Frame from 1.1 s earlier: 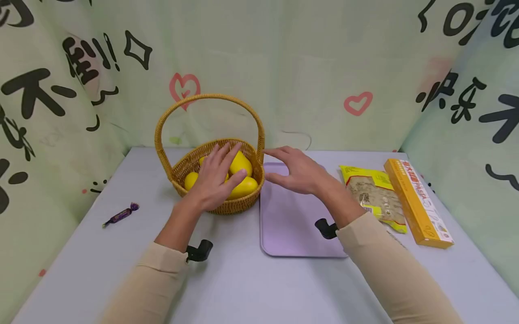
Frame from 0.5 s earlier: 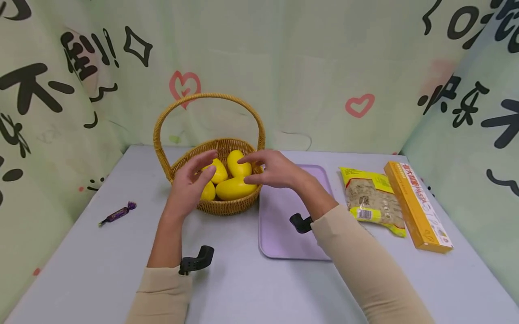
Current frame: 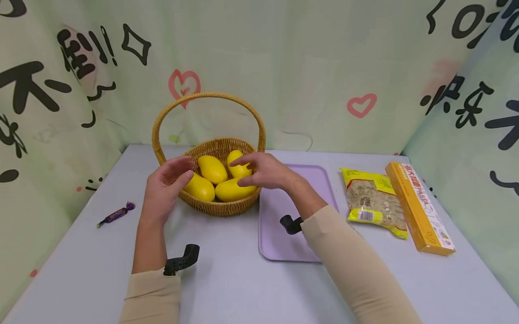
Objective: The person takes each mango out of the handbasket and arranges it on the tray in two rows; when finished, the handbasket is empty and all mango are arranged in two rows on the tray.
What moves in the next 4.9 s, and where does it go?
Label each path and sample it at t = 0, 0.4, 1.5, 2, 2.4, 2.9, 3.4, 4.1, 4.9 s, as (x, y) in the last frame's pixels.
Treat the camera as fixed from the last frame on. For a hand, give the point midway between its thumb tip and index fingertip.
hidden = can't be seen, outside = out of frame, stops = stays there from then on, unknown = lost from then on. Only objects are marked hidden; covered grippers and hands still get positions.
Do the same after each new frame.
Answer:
yellow mango: (234, 190) (234, 190) (232, 189) (232, 189) (231, 188) (231, 184) (231, 182) (232, 173) (245, 169)
left hand: (199, 165) (176, 169) (181, 177) stops
right hand: (242, 175) (237, 178) (239, 185) (240, 188) (239, 186) (239, 182) (240, 180) (242, 171) (255, 167)

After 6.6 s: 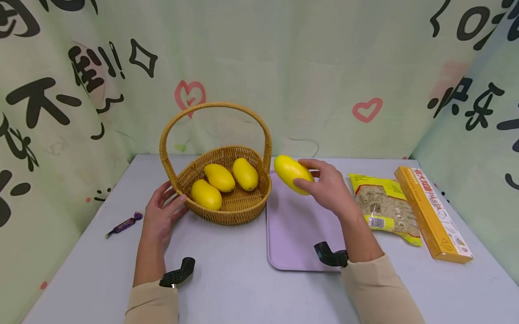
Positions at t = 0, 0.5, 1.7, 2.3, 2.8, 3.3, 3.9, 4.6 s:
yellow mango: (294, 175) (294, 180) (284, 187) stops
right hand: (303, 171) (302, 176) (289, 183) (286, 179) (285, 182) (285, 180) (286, 173) (271, 166)

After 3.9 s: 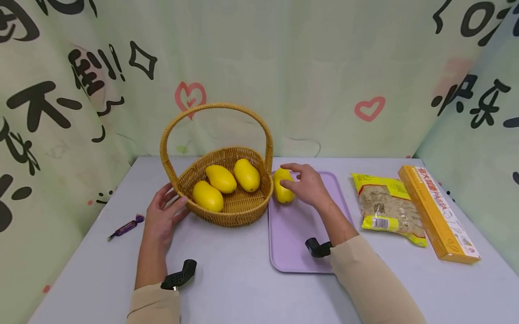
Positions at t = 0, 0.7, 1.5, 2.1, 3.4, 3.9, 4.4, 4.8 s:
right hand: (288, 174) (273, 166) (247, 169) (242, 167) (242, 174) stops

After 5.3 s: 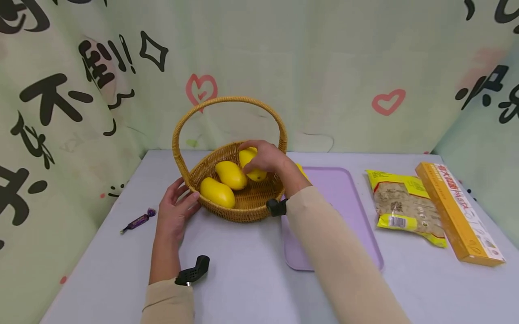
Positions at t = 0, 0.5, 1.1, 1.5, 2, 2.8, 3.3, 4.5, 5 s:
yellow mango: (252, 165) (250, 166) (255, 174) (270, 179) (290, 181) (323, 181) (338, 182) (329, 182) (329, 183)
right hand: (249, 161) (247, 162) (251, 170) (265, 177) (284, 182) (316, 179) (330, 178) (326, 175) (323, 176)

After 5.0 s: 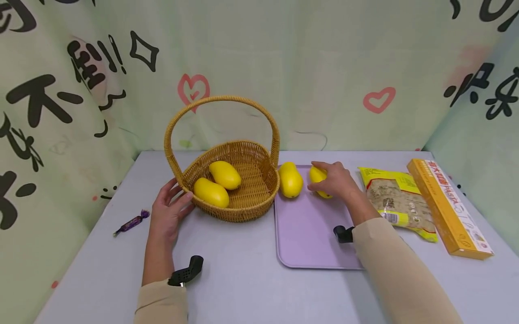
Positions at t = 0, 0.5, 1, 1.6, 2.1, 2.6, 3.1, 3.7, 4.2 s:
right hand: (317, 174) (318, 171) (316, 167) (295, 162) (274, 158) (265, 156) (247, 156) (238, 154) (230, 156)

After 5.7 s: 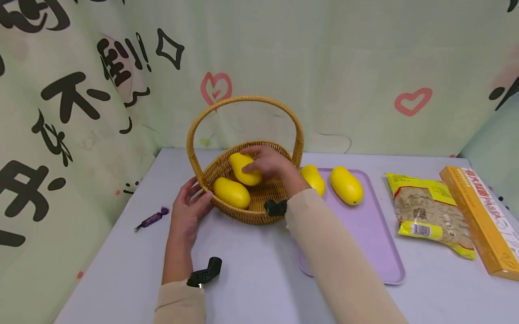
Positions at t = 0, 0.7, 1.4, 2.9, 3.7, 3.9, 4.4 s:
yellow mango: (245, 169) (248, 159) (254, 160) (284, 179) (327, 215) (326, 222) (319, 233)
right hand: (249, 162) (251, 151) (258, 153) (288, 171) (331, 202) (329, 209) (323, 221)

